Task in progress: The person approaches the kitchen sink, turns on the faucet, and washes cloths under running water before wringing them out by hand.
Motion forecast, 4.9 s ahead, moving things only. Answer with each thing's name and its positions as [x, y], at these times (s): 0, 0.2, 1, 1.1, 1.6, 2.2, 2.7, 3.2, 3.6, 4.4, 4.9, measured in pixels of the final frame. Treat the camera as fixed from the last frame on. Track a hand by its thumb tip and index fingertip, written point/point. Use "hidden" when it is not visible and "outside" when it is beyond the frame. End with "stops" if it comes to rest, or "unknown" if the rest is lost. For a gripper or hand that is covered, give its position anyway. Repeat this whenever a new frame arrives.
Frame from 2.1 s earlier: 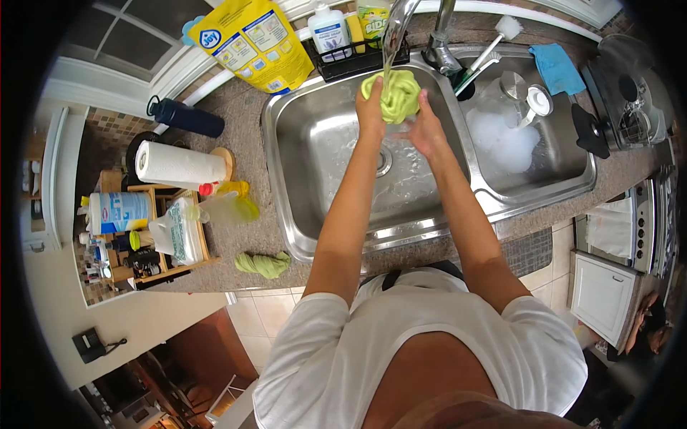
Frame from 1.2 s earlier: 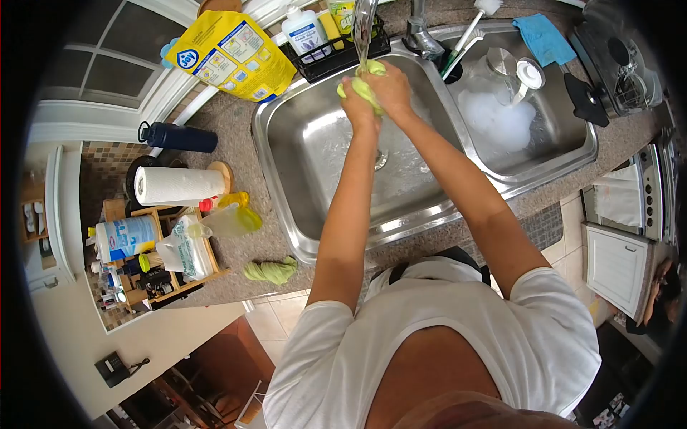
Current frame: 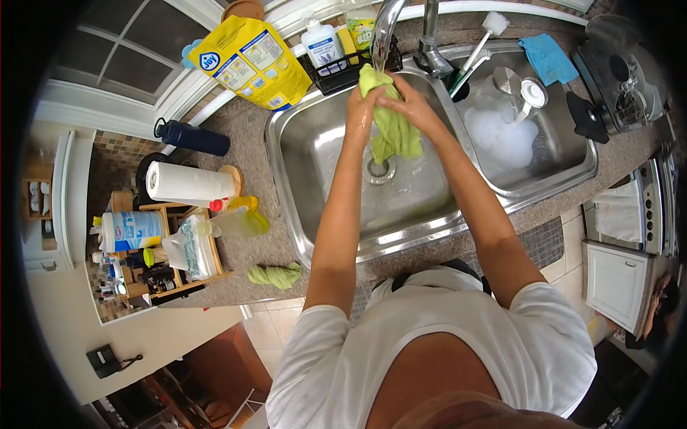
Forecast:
bright lime-green cloth: [392, 120] [375, 104] [367, 110] [369, 119] [369, 120] [389, 127] [387, 133] [380, 99] [401, 140] [359, 121] [393, 140]
left hand: [379, 85]/[379, 80] [358, 74]/[359, 69] [317, 88]/[323, 79] [315, 98]/[316, 89] [337, 91]/[343, 82] [380, 122]/[373, 109] [373, 94]/[375, 96] [378, 93]/[388, 95] [384, 101]/[394, 106] [304, 85]/[291, 85] [369, 98]/[382, 99]
right hand: [379, 101]/[385, 78] [389, 112]/[388, 104] [389, 111]/[387, 106] [402, 90]/[399, 89] [378, 125]/[379, 117] [362, 99]/[370, 89] [399, 124]/[404, 115] [370, 97]/[377, 100] [386, 95]/[395, 100] [396, 110]/[398, 106] [362, 92]/[368, 98]

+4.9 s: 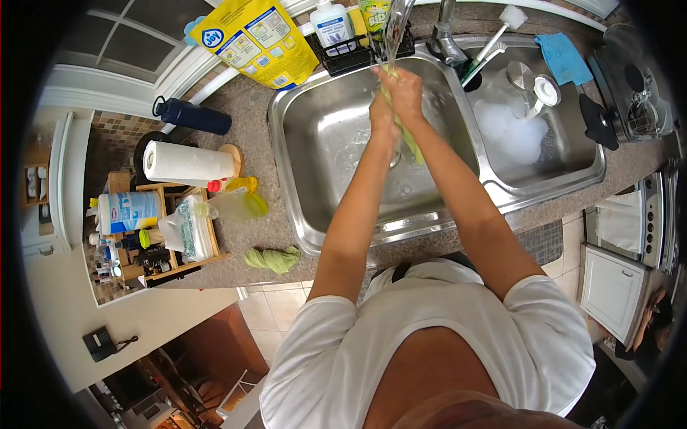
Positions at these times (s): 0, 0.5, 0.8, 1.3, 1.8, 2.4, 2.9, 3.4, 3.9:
bright lime-green cloth: [401, 127] [381, 110] [376, 97] [396, 109] [412, 84] [401, 115] [402, 123] [401, 123] [399, 114]
left hand: [379, 81]/[391, 83] [342, 92]/[336, 90] [329, 86]/[315, 86] [378, 94]/[368, 66] [389, 103]/[382, 83] [395, 70]/[389, 67] [378, 112]/[397, 106] [379, 112]/[399, 106] [392, 65]/[392, 75]
right hand: [372, 74]/[378, 81] [416, 85]/[419, 78] [402, 72]/[406, 64] [394, 86]/[391, 72] [444, 83]/[437, 66] [417, 98]/[394, 103] [420, 103]/[383, 101] [423, 93]/[376, 88] [392, 114]/[384, 117]

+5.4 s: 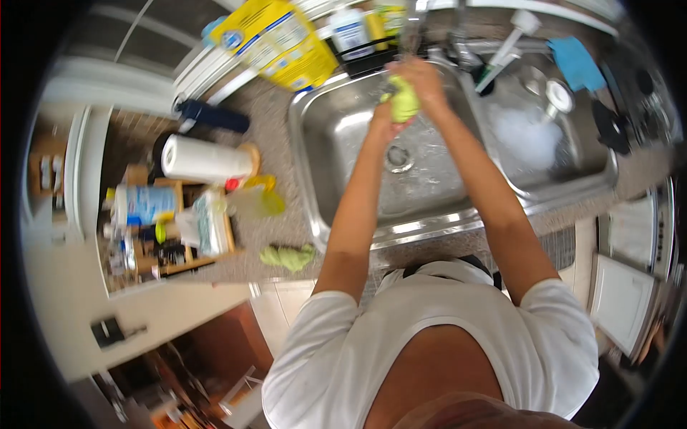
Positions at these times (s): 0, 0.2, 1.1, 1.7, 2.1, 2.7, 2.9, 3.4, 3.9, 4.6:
bright lime-green cloth: [403, 101] [414, 100] [388, 99] [406, 112] [400, 134] [405, 155] [391, 162] [379, 199] [379, 206] [396, 189]
left hand: [398, 90]/[404, 94] [405, 98]/[405, 89] [416, 78]/[419, 75] [434, 106]/[435, 110] [433, 124]/[432, 130] [413, 125]/[417, 127] [371, 131]/[375, 130] [347, 169]/[352, 167] [342, 176]/[347, 173] [385, 118]/[391, 109]
right hand: [395, 68]/[399, 72] [424, 73]/[415, 75] [400, 94]/[393, 89] [373, 132]/[373, 126] [356, 132]/[360, 127] [415, 178]/[410, 157] [466, 99]/[485, 75] [477, 53]/[476, 62] [477, 52]/[479, 59] [386, 197]/[370, 196]

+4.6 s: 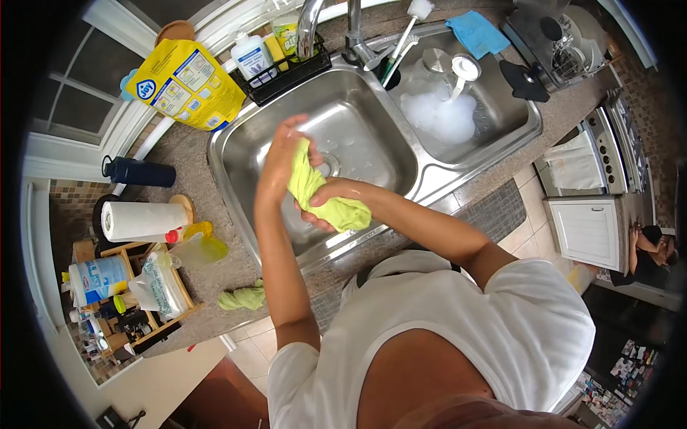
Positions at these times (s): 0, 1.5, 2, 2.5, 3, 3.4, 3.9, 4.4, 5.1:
bright lime-green cloth: [322, 193] [286, 130] [223, 165] [269, 101] [292, 116] [241, 173] [237, 294] [236, 325] [238, 293]
dull olive-green cloth: [243, 297] [243, 297] [243, 297] [243, 297] [243, 297] [243, 297] [243, 297] [237, 286] [244, 343]
left hand: [294, 128]/[300, 119] [269, 90]/[255, 90] [216, 222]/[259, 63] [301, 127]/[284, 98] [297, 133]/[273, 122] [261, 178]/[233, 173] [236, 298]/[229, 286] [227, 321]/[211, 338] [175, 390]/[127, 316]
right hand: [314, 202]/[299, 208] [292, 165]/[299, 143] [261, 240]/[221, 245] [286, 161]/[298, 159] [287, 149]/[288, 153] [275, 178]/[264, 139] [269, 265]/[251, 254] [241, 291]/[232, 284] [280, 358]/[241, 378]

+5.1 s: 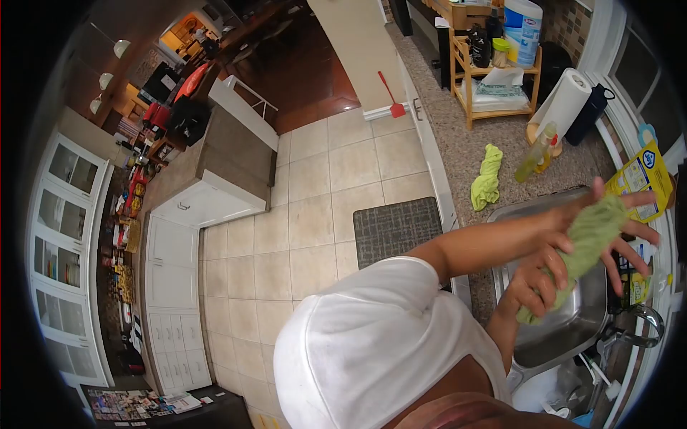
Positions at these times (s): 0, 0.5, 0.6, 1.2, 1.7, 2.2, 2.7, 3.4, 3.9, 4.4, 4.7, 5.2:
bright lime-green cloth: [486, 179] [486, 179] [486, 179] [486, 179] [486, 179] [486, 179] [486, 179] [486, 179] [486, 179] [461, 151] [356, 104] [295, 72]
dull olive-green cloth: [574, 252] [550, 295] [544, 293] [624, 310] [581, 320] [552, 314] [546, 312] [625, 373] [583, 309] [572, 203] [498, 90] [323, 73]
left hand: [606, 189]/[646, 200] [604, 281]/[610, 279] [595, 280]/[600, 275] [650, 288]/[654, 309] [606, 334]/[606, 338] [573, 321]/[574, 322] [570, 316]/[570, 317] [573, 243]/[577, 220] [477, 172]/[478, 152] [450, 146]/[457, 142] [347, 93]/[351, 90] [285, 66]/[288, 62]
right hand: [575, 292]/[569, 243] [563, 273]/[562, 270] [557, 274]/[558, 271] [592, 361]/[592, 346] [569, 311]/[568, 309] [550, 301]/[550, 304] [546, 300]/[545, 304] [615, 355]/[628, 339] [571, 321]/[584, 330] [557, 220]/[574, 222] [483, 98]/[497, 89] [310, 61]/[312, 63]

